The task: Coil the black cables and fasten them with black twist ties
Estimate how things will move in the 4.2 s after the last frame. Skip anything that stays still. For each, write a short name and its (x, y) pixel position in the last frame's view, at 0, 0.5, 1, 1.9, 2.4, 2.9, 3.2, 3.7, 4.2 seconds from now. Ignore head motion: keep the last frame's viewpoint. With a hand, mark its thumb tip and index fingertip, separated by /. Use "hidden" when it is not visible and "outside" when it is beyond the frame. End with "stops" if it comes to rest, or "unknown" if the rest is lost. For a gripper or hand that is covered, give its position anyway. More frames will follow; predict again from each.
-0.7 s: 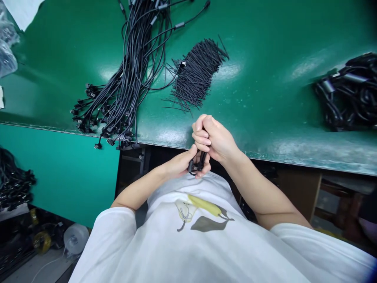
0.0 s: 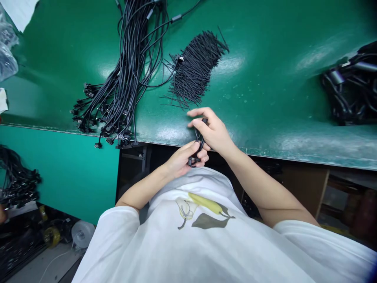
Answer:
black cable: (199, 143) (178, 126) (179, 127) (199, 136) (201, 135) (195, 133) (192, 136) (202, 141) (202, 138)
left hand: (202, 138)/(206, 147) (176, 120)/(187, 124) (177, 121)/(187, 126) (196, 125)/(205, 142) (206, 137)/(202, 151) (198, 130)/(201, 140) (191, 125)/(201, 139) (213, 150)/(208, 143) (203, 145)/(204, 143)
right hand: (195, 118)/(191, 118) (184, 139)/(177, 128) (188, 138)/(187, 140) (211, 103)/(200, 123) (195, 113)/(196, 131) (218, 99)/(198, 101) (201, 111)/(190, 116) (208, 107)/(202, 122) (201, 137)/(200, 123)

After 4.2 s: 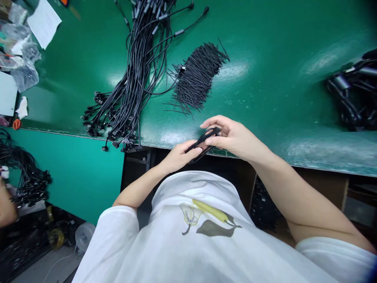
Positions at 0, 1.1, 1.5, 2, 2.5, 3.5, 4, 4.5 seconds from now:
black cable: (203, 142) (200, 153) (203, 153) (202, 150) (201, 148) (200, 152) stops
left hand: (204, 148)/(206, 147) (204, 157)/(204, 153) (200, 150)/(206, 162) (200, 151)/(201, 158) (191, 147)/(197, 148) (206, 162)/(201, 161) (209, 163)/(208, 167) (200, 150)/(205, 158)
right hand: (202, 141)/(201, 128) (196, 120)/(200, 132) (196, 121)/(199, 132) (195, 118)/(198, 129) (204, 119)/(203, 127) (194, 117)/(198, 121) (192, 118)/(197, 127) (198, 114)/(202, 124)

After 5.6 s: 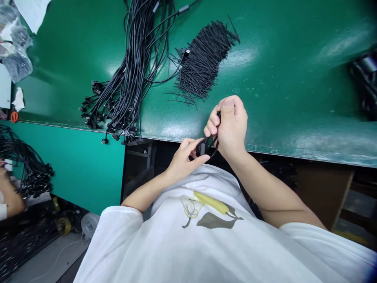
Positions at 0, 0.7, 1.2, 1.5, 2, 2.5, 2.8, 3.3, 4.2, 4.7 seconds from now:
black cable: (210, 140) (204, 149) (202, 154) (201, 146) (190, 136) (180, 127) (182, 126) (199, 126) (210, 122) (194, 146)
left hand: (210, 157)/(206, 140) (214, 156)/(206, 156) (203, 149)/(209, 164) (212, 151)/(207, 153) (202, 140)/(203, 151) (180, 129)/(181, 140) (182, 127)/(184, 133) (199, 133)/(202, 127) (208, 136)/(197, 141) (210, 135)/(202, 142)
right hand: (224, 95)/(219, 110) (202, 111)/(203, 121) (201, 109)/(201, 128) (199, 103)/(202, 122) (202, 99)/(203, 119) (206, 94)/(209, 94) (220, 103)/(224, 106) (198, 145)/(195, 145) (194, 145)/(197, 140) (195, 140)/(207, 141)

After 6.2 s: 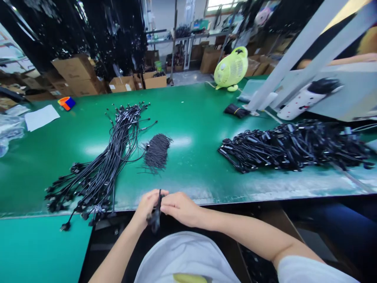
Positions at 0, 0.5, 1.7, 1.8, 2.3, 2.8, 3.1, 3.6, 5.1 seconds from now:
black cable: (157, 212) (160, 203) (169, 204) (169, 205) (163, 208) (202, 168) (222, 162) (219, 158) hidden
left hand: (165, 197)/(171, 200) (162, 196)/(171, 193) (170, 209)/(173, 207) (170, 207)/(173, 208) (168, 210)/(166, 216) (158, 190)/(158, 182) (162, 201)/(164, 198) (126, 185)/(126, 176) (21, 218)/(31, 222)
right hand: (163, 205)/(172, 211) (166, 197)/(172, 208) (169, 208)/(175, 201) (168, 206)/(176, 202) (169, 206)/(170, 205) (207, 175)/(205, 169) (225, 172)/(227, 161) (221, 163)/(220, 157) (94, 94)/(101, 89)

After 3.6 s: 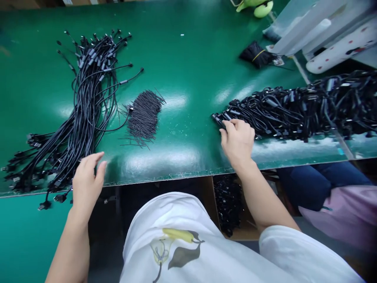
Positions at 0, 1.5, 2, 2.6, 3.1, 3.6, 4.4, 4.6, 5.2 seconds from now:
black cable: hidden outside (64, 157) (132, 164) (144, 179) (148, 170) (152, 189) (151, 189) (138, 180)
left hand: (103, 162)/(103, 151) outside outside/(13, 200) (97, 172)/(109, 176) (140, 188)/(148, 185) (151, 177)/(152, 174) (157, 185)/(161, 187) (152, 178)/(162, 190) (160, 184)/(160, 189)

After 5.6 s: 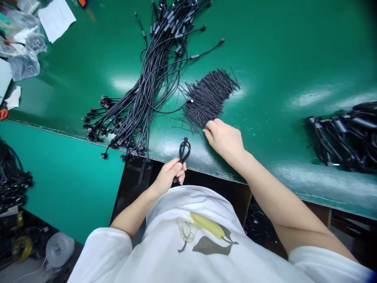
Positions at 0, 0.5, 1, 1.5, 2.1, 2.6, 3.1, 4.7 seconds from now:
black cable: (183, 158) (200, 159) (206, 162) (199, 173) (199, 156) (193, 178) (195, 178) hidden
black twist tie: (201, 128) (195, 155) hidden hidden hidden hidden hidden hidden
left hand: (183, 162)/(184, 169) (202, 164)/(211, 156) (201, 172)/(207, 171) (208, 177)/(203, 178) (195, 163)/(201, 157) (198, 167)/(209, 165) (200, 159)/(210, 162) (133, 136)/(133, 125)
right hand: (206, 130)/(208, 131) (211, 168)/(212, 172) (201, 180)/(199, 176) (205, 182)/(203, 174) (199, 164)/(201, 170) (198, 175)/(201, 183) (204, 178)/(203, 181) (241, 142)/(238, 136)

